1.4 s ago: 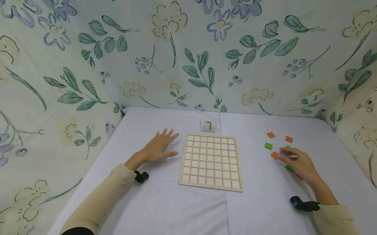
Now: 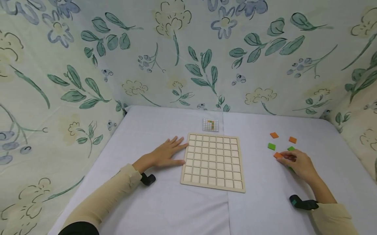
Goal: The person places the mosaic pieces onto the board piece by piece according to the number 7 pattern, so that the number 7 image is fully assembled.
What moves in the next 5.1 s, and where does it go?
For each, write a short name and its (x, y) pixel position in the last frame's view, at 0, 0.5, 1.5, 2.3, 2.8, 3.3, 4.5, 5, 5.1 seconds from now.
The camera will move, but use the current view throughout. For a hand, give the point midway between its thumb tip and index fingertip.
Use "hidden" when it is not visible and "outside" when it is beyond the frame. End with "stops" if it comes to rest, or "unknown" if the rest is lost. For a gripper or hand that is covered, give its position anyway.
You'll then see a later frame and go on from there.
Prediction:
orange square tile: (278, 156) (274, 149) (244, 140) (217, 139) (208, 140) (206, 143) stops
right hand: (284, 158) (280, 151) (248, 142) (221, 140) (211, 142) (210, 144) (209, 144) (219, 139) (223, 137)

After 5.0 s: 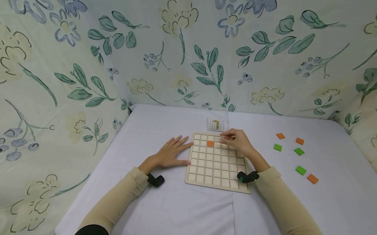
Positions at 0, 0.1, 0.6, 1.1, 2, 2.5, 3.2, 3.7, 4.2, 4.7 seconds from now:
green square tile: (278, 148) (278, 148) (278, 148) (278, 148) (278, 147) (277, 147) (278, 145) (271, 140) (259, 138) (249, 137)
right hand: (224, 139) (228, 137) (255, 134) (274, 138) (283, 147) (282, 149) (283, 146) (276, 143) (264, 140) (254, 139)

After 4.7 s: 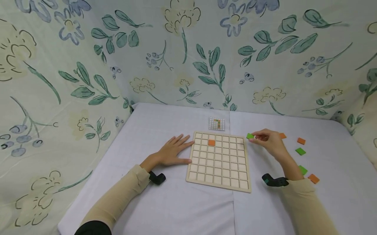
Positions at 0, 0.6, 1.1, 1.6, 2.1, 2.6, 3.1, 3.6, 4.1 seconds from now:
green square tile: (250, 136) (234, 136) (223, 140) (219, 141) stops
right hand: (255, 138) (239, 139) (227, 141) (223, 143) (223, 144) (222, 145) (229, 139) (245, 134) (262, 130)

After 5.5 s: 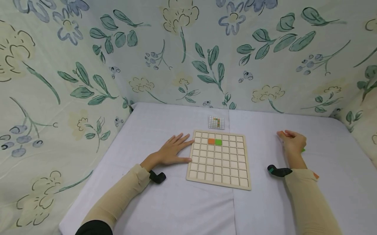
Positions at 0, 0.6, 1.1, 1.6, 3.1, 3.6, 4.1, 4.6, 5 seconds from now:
orange square tile: (280, 133) (280, 134) (281, 134) (280, 132) (258, 130) (250, 131) (238, 134) (230, 138) (227, 140)
right hand: (287, 133) (286, 135) (287, 134) (286, 133) (264, 132) (254, 133) (243, 135) (234, 139) (232, 141)

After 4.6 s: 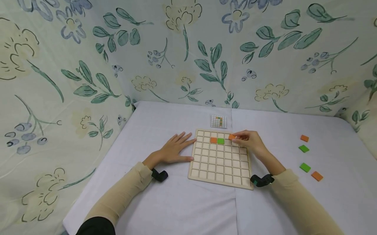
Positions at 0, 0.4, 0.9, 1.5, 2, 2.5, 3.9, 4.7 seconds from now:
right hand: (237, 138) (234, 140) (233, 142) (233, 142) (233, 142) (236, 138) (283, 137) (303, 139)

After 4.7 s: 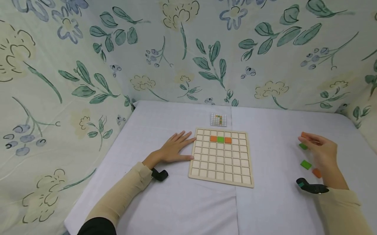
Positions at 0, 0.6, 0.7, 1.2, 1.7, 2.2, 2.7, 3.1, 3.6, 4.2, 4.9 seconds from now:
green square tile: (303, 146) (303, 146) (303, 146) (304, 145) (305, 145) (304, 144) (299, 138) (287, 135) (270, 135) (249, 137) (232, 143)
right hand: (303, 137) (308, 143) (308, 144) (308, 147) (310, 149) (311, 146) (306, 141) (293, 137) (276, 137) (253, 139) (236, 145)

